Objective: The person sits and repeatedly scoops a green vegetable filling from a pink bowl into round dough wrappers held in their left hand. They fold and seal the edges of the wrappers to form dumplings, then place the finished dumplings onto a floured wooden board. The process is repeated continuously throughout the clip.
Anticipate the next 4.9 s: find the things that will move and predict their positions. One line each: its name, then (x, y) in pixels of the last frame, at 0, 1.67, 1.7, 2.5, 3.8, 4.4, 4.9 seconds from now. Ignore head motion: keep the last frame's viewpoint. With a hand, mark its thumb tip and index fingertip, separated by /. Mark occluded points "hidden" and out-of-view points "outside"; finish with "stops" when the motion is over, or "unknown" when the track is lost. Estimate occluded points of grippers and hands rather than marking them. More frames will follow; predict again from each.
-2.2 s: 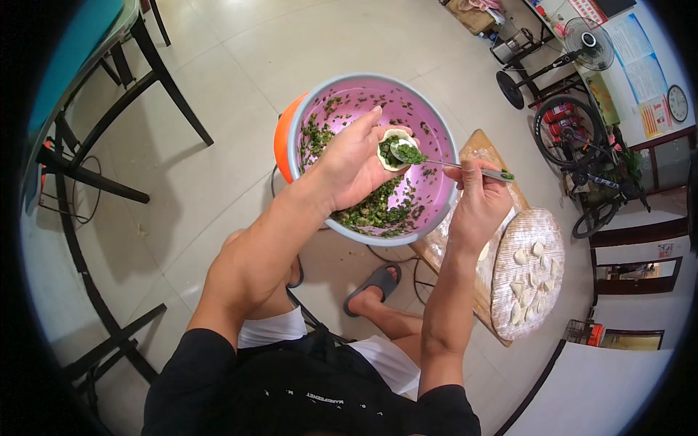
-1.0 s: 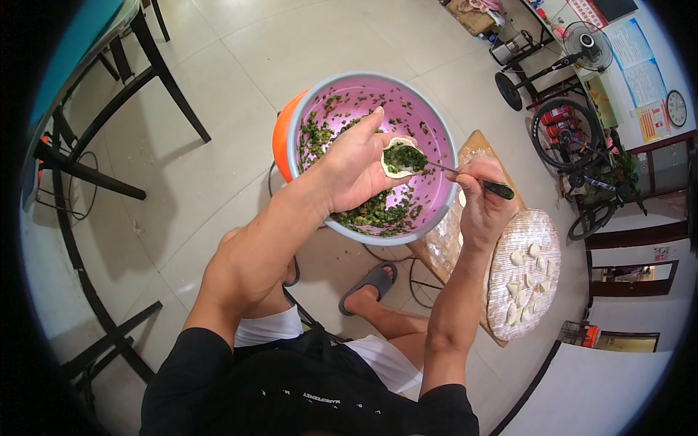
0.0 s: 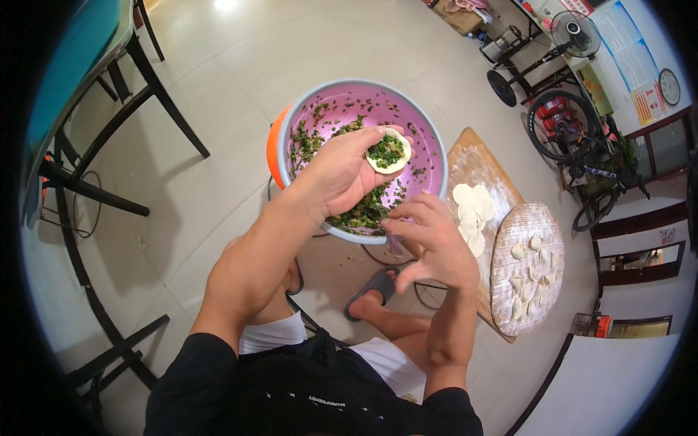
dumpling wrapper: (388, 152) (468, 231) (468, 231) (467, 238) (462, 237) (451, 245) (454, 239)
left hand: (377, 129)/(402, 132) (467, 226)/(481, 212) (467, 227)/(481, 212) (460, 223)/(478, 220) (463, 240)/(465, 217) (460, 258)/(461, 219) (455, 227)/(463, 217)
right hand: (393, 279)/(392, 228) (473, 239)/(470, 210) (473, 239)/(472, 210) (485, 251)/(485, 233) (466, 245)/(468, 236) (467, 249)/(473, 230) (465, 242)/(468, 223)

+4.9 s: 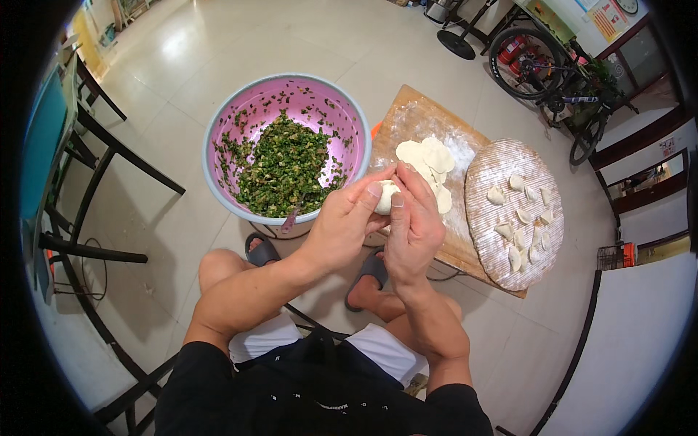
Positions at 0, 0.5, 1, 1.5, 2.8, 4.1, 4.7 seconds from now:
dumpling wrapper: (386, 197) (390, 204) (399, 197) (417, 197) (500, 168) stops
dumpling wrapper: hidden hidden hidden hidden (458, 163) (401, 154) (325, 144)
left hand: (376, 183)/(394, 172) (400, 207)/(418, 199) (385, 177)/(406, 169) (422, 185)/(437, 183) (462, 152)/(452, 133) (369, 132)/(410, 134) (310, 135)/(342, 126)
right hand: (395, 196)/(394, 176) (401, 196)/(398, 182) (419, 208)/(418, 170) (439, 200)/(447, 178) (513, 205)/(511, 200) (401, 186)/(405, 181) (332, 192)/(343, 159)

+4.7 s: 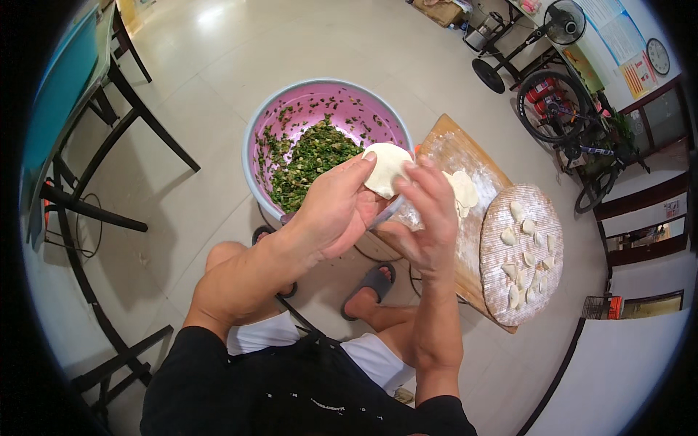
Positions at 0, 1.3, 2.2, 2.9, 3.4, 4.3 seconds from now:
metal spoon: (290, 217) (328, 218) (363, 169) (342, 159) (344, 158) (370, 138)
dumpling wrapper: (386, 169) (280, 105) (295, 109) (320, 107) (319, 112) (276, 95)
left hand: (369, 155)/(401, 152) (262, 98)/(288, 90) (275, 101)/(304, 92) (302, 99)/(329, 86) (304, 100)/(327, 88) (255, 90)/(283, 75)
right hand: (381, 215)/(399, 186) (330, 208)/(337, 202) (362, 171)/(365, 159) (341, 172)/(332, 154) (347, 165)/(340, 159) (373, 122)/(377, 131)

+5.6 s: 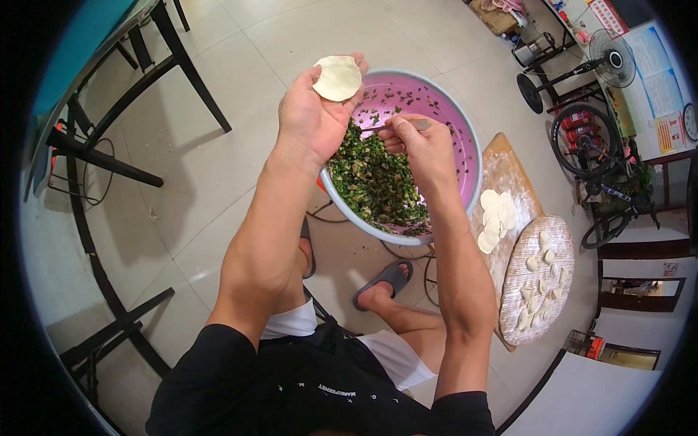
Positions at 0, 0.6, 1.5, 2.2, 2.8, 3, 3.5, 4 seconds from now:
metal spoon: (380, 129) (458, 147) (474, 194) (474, 194) (487, 197) (473, 199) (486, 193) (471, 187)
dumpling wrapper: (337, 78) (370, 110) (426, 165) (426, 175) (426, 181) (428, 182) (423, 163) (419, 158)
left hand: (317, 69)/(343, 56) (354, 90)/(375, 85) (411, 127)/(447, 141) (409, 129)/(448, 156) (411, 129)/(451, 164) (411, 131)/(450, 169) (400, 120)/(443, 143) (387, 115)/(438, 135)
right hand: (397, 120)/(385, 124) (488, 147)/(475, 143) (481, 220)/(487, 210) (499, 197)/(494, 196) (513, 213)/(517, 207) (487, 206)/(491, 204) (519, 202)/(515, 199) (507, 193)/(500, 192)

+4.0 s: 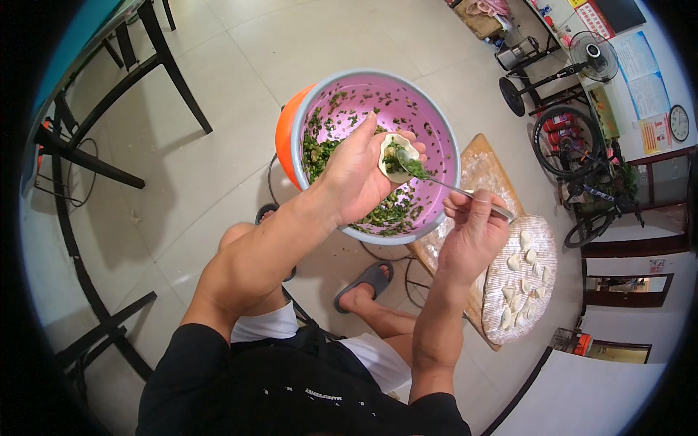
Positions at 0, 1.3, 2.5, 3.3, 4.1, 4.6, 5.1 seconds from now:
metal spoon: (449, 186) (480, 186) hidden hidden (389, 230) stops
dumpling wrapper: (397, 158) (392, 159) (448, 226) (474, 242) (461, 251) (468, 241) (474, 252)
left hand: (365, 115)/(416, 135) (372, 112)/(414, 142) (453, 202)/(472, 207) (472, 229)/(486, 222) (467, 272)/(491, 223) (466, 247)/(479, 216) (472, 251)/(488, 233)
right hand: (486, 192)/(479, 191) (516, 204)/(505, 196) (445, 246)/(457, 240) (484, 262)/(470, 221) (469, 243)/(455, 228) (480, 254)/(471, 236) (480, 256)/(471, 242)

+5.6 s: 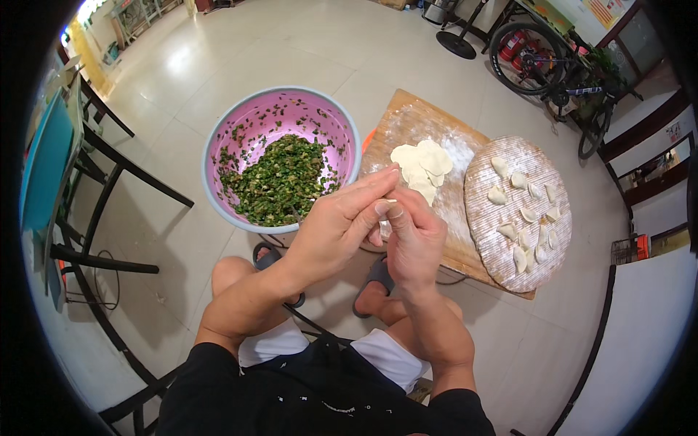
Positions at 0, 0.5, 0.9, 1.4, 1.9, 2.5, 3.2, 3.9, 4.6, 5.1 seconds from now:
dumpling wrapper: (388, 205) (396, 200) (396, 212) (383, 196) (387, 210) (395, 198) (414, 207) (489, 179) (525, 164) (552, 178)
left hand: (379, 200)/(397, 175) (392, 202)/(390, 164) (396, 201)/(400, 173) (393, 190)/(402, 178) (386, 190)/(403, 189) (389, 203)/(394, 161) (408, 203)/(416, 177) (405, 196)/(410, 184) (407, 213)/(406, 186) (404, 218)/(405, 192)
right hand: (390, 207)/(381, 193) (416, 188)/(393, 183) (408, 199)/(396, 192) (395, 206)/(402, 181) (393, 207)/(397, 192) (403, 202)/(385, 182) (424, 208)/(414, 186) (411, 202)/(410, 185) (530, 161)/(529, 158) (558, 171)/(554, 170)

